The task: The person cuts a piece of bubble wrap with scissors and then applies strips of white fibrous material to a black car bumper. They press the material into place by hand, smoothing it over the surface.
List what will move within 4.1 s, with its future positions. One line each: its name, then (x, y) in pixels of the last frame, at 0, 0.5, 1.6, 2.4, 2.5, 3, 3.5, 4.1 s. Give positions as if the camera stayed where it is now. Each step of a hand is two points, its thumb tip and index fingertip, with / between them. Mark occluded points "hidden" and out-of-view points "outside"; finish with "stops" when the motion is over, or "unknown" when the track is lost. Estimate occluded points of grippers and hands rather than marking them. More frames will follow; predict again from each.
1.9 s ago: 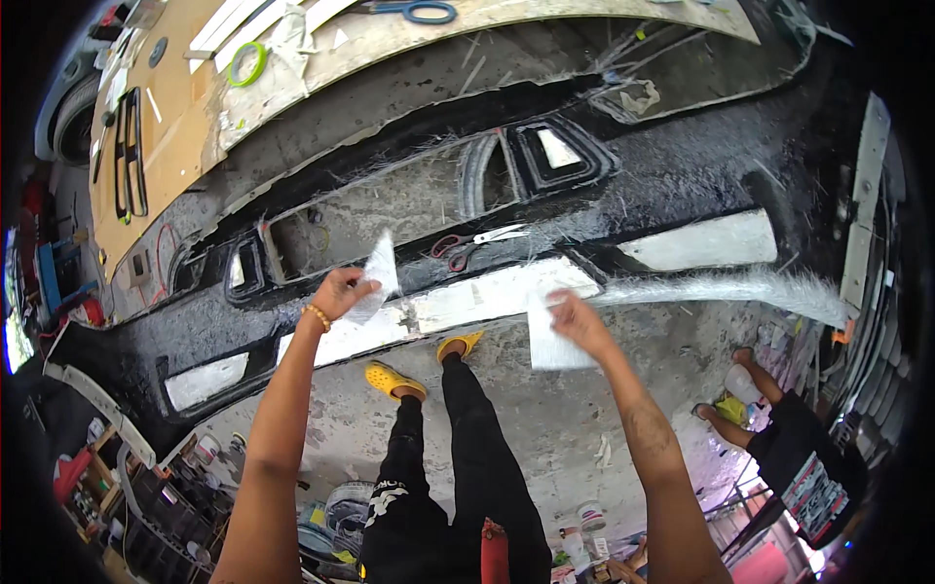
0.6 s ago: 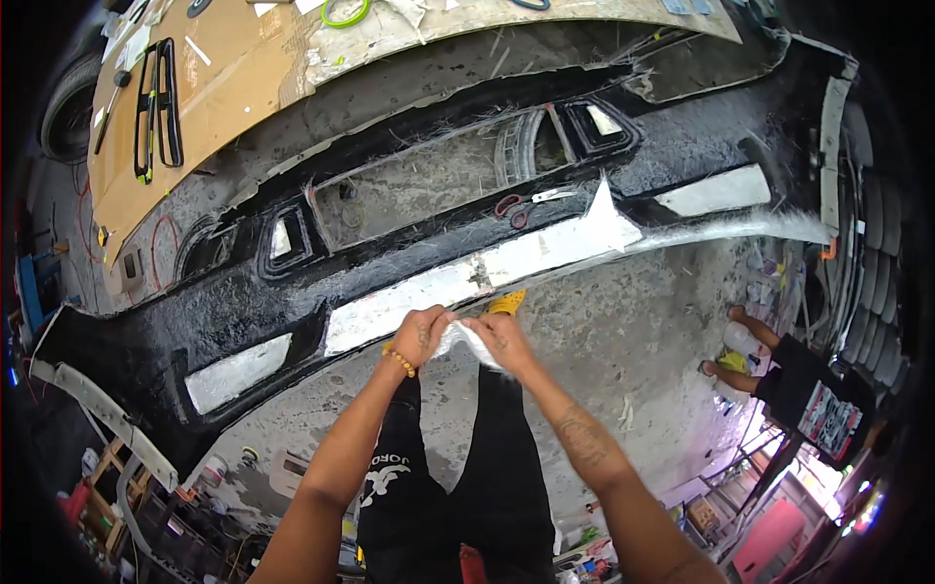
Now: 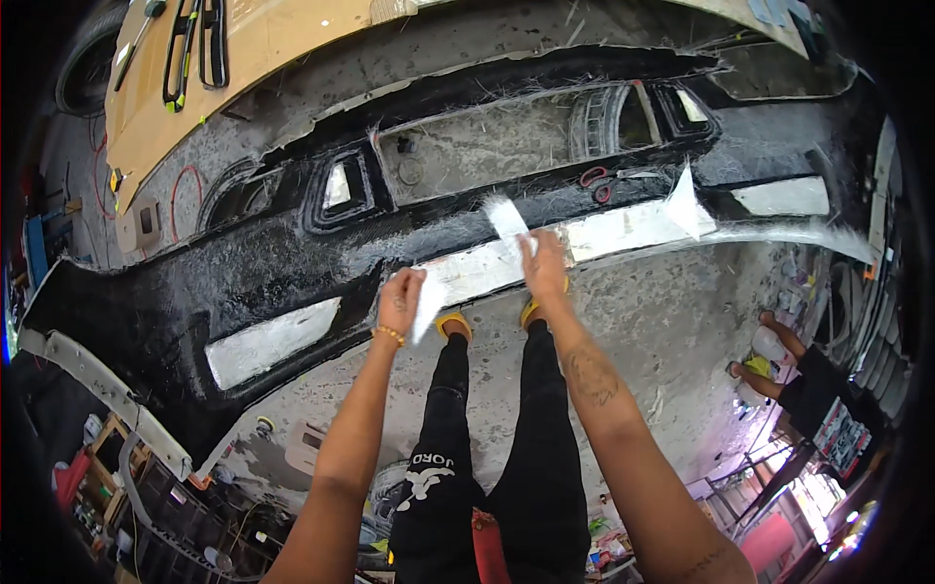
frayed white fiberglass piece: (430, 304) (492, 343) (537, 314) (523, 333) (526, 335) (515, 309) (522, 341) (480, 294)
left hand: (422, 273)/(418, 288) (484, 324)/(474, 331) (534, 312)/(514, 322) (519, 326)/(505, 328) (521, 329)/(503, 332) (498, 307)/(493, 315) (500, 348)/(501, 323) (473, 291)/(468, 305)
right hand: (520, 237)/(529, 239) (499, 307)/(494, 327) (537, 292)/(533, 297) (530, 299)/(532, 323) (528, 295)/(540, 318) (532, 303)/(519, 315) (550, 345)/(547, 343) (557, 333)/(547, 331)

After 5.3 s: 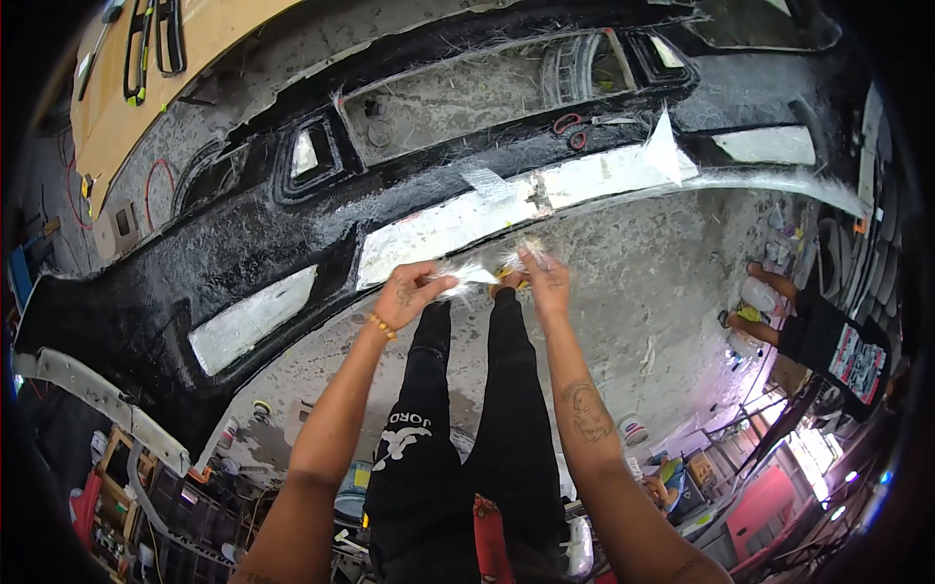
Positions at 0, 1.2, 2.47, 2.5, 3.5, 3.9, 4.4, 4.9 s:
frayed white fiberglass piece: (469, 276) (494, 281) (488, 285) (491, 288) (522, 281) (538, 238) (550, 223) (552, 219)
left hand: (453, 282)/(434, 292) (488, 279)/(472, 276) (472, 286)/(468, 279) (481, 291)/(478, 281) (516, 281)/(505, 285) (524, 241)/(513, 246) (542, 223)/(536, 226) (541, 221)/(537, 229)
right hand: (523, 251)/(520, 256) (509, 267)/(503, 269) (515, 287)/(519, 274) (513, 288)/(516, 275) (530, 281)/(527, 270) (546, 239)/(546, 227) (561, 216)/(567, 215) (565, 240)/(561, 226)

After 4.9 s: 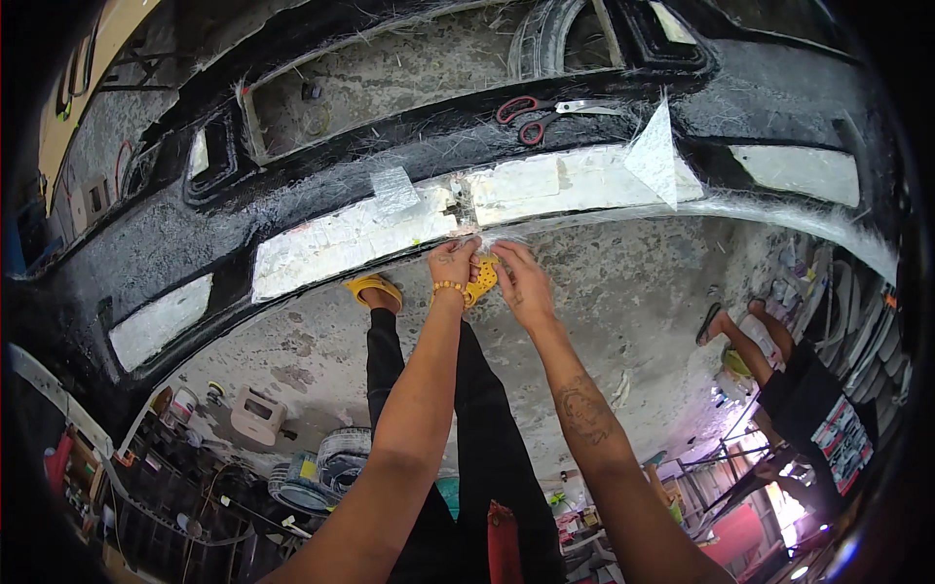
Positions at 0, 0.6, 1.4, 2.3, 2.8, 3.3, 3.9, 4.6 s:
left hand: (478, 238)/(472, 248) (477, 234)/(472, 242) (498, 267)/(489, 235) (500, 251)/(475, 231) (529, 245)/(504, 222) (532, 249)/(509, 225) (517, 258)/(505, 229) (501, 259)/(488, 227)
right hand: (499, 268)/(497, 249) (502, 256)/(498, 236) (518, 296)/(517, 276) (476, 419)/(481, 404) (465, 418)/(467, 408) stops

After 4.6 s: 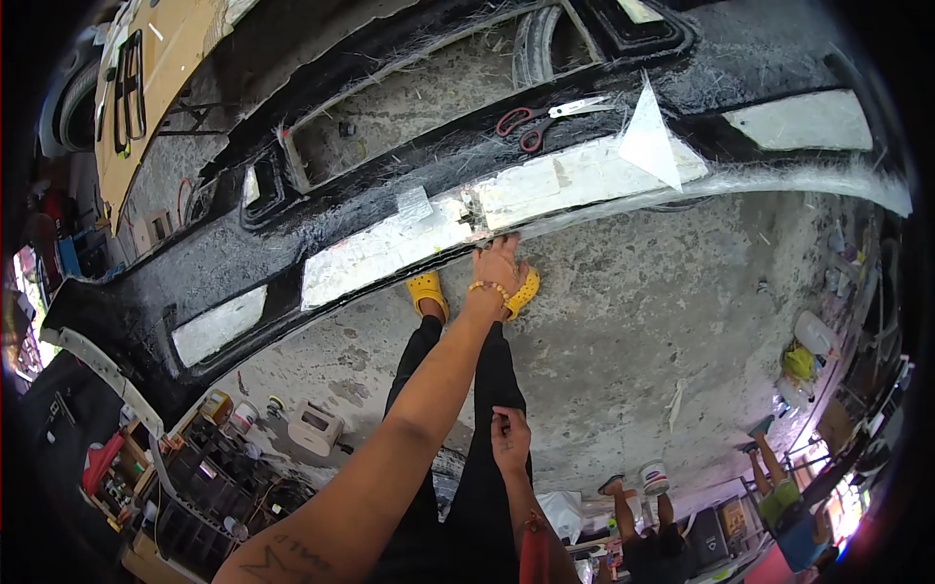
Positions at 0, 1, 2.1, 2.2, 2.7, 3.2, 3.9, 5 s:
small white fiberglass strip: (413, 204) (413, 204) (447, 380) (448, 385) (429, 366) (430, 375) (460, 398) (410, 276)
left hand: (525, 264)/(512, 235) (483, 272)/(474, 244) (440, 355)/(440, 361) (439, 352)/(438, 357) (412, 351)/(408, 358) (433, 358)/(419, 354) (455, 368)/(449, 367) (382, 252)/(378, 252)
right hand: (497, 416)/(496, 409) (505, 409)/(505, 401) (447, 333)/(464, 352) (448, 328)/(462, 349) (459, 310)/(459, 334) (445, 321)/(454, 344) (459, 321)/(478, 346) (420, 279)/(428, 277)

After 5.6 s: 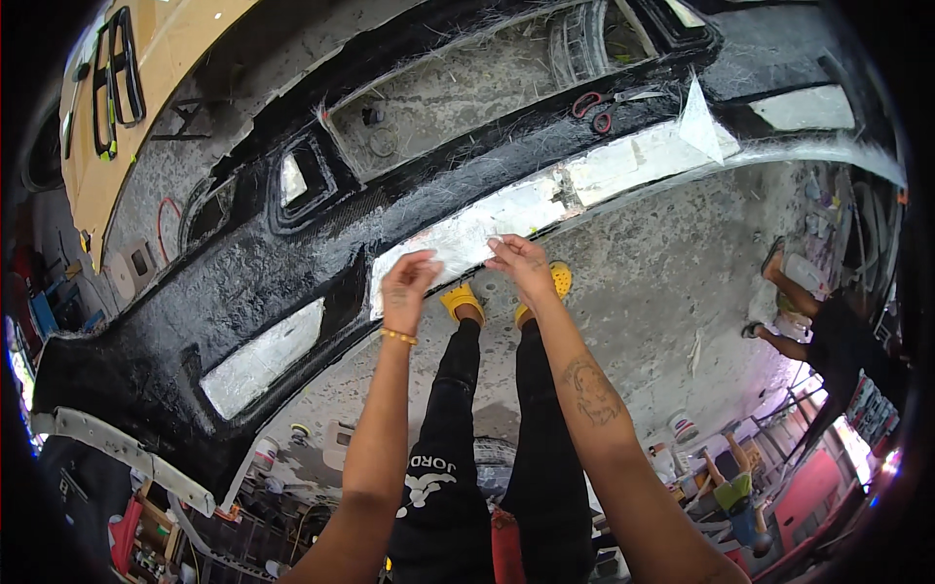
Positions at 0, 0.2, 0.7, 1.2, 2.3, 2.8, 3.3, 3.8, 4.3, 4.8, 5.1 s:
small white fiberglass strip: (470, 251) (482, 275) (558, 294) (603, 313) (591, 409) (589, 386) (583, 331) (567, 247) (557, 231) stops
left hand: (436, 264)/(433, 257) (476, 281)/(469, 278) (448, 284)/(449, 288) (592, 316)/(582, 314) (592, 426)/(584, 405) (571, 388)/(563, 383) (580, 329)/(571, 326) (560, 248)/(549, 253) (543, 230)/(539, 235) stops
right hand: (490, 241)/(488, 242) (494, 266)/(494, 264) (570, 297)/(563, 296) (612, 305)/(608, 303) (637, 369)/(629, 363) (611, 367)/(608, 360) (594, 316)/(591, 308) (574, 238)/(576, 236) (564, 220)/(577, 225) (576, 235)/(579, 222) (574, 242)/(565, 222)

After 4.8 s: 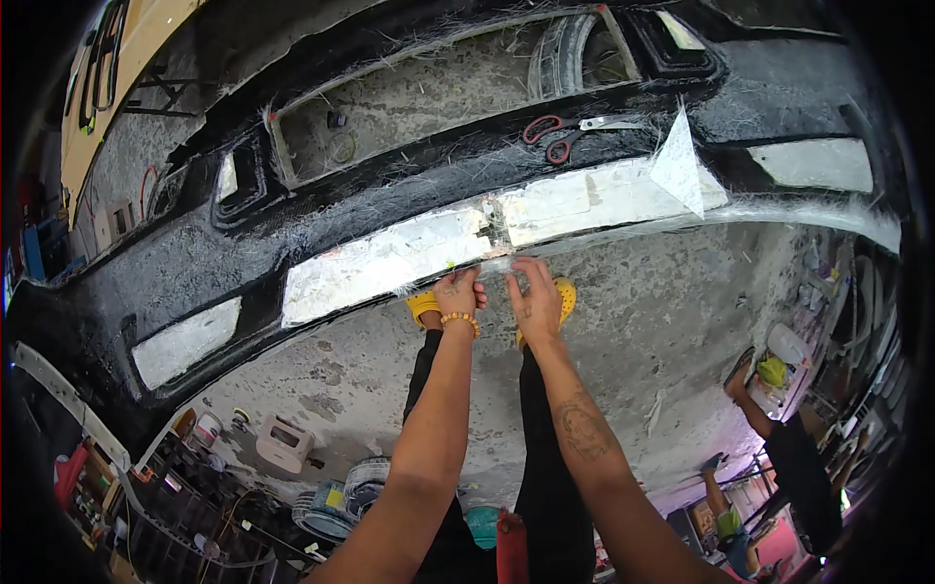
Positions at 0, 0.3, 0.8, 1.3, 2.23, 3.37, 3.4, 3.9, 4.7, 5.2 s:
left hand: (477, 266)/(476, 274) (478, 266)/(477, 272) (477, 265)/(478, 271) (483, 307)/(471, 283) (524, 265)/(494, 254) (523, 269)/(498, 255) (524, 267)/(497, 254) (535, 262)/(506, 260) (533, 272)/(509, 259) (405, 273)/(417, 286)
right hand: (509, 279)/(517, 265) (510, 286)/(504, 262) (502, 290)/(491, 266) (526, 330)/(527, 305) (554, 447)/(563, 426) (568, 441)/(576, 422) (568, 442)/(576, 422) (570, 440)/(577, 423) (559, 444)/(567, 427) (530, 424)/(542, 404)

